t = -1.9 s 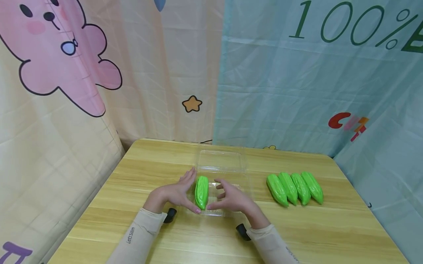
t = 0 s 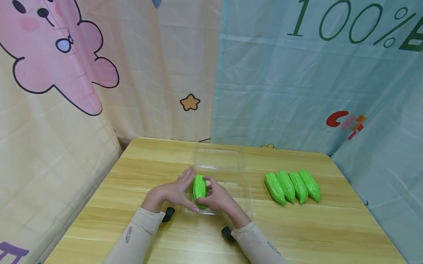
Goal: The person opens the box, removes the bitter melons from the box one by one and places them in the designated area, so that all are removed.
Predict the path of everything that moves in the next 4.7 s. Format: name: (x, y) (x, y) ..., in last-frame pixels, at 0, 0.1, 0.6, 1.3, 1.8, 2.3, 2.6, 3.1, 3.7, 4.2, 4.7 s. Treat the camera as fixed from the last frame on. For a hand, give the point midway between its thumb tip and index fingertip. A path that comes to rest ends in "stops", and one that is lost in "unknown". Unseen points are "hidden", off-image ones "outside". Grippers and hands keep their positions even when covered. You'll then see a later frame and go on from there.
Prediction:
green bitter melon: (200, 191) (200, 191) (202, 190) (204, 187) (215, 180) (232, 174) (238, 173) (246, 172) (263, 174) (281, 184) (305, 197)
right hand: (197, 190) (198, 191) (199, 190) (201, 186) (213, 178) (231, 171) (237, 170) (246, 170) (263, 172) (282, 182) (307, 196)

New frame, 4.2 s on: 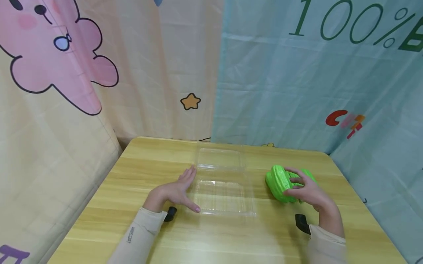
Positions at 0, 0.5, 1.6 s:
green bitter melon: (283, 183) (306, 196) (325, 219)
right hand: (284, 181) (308, 195) (327, 217)

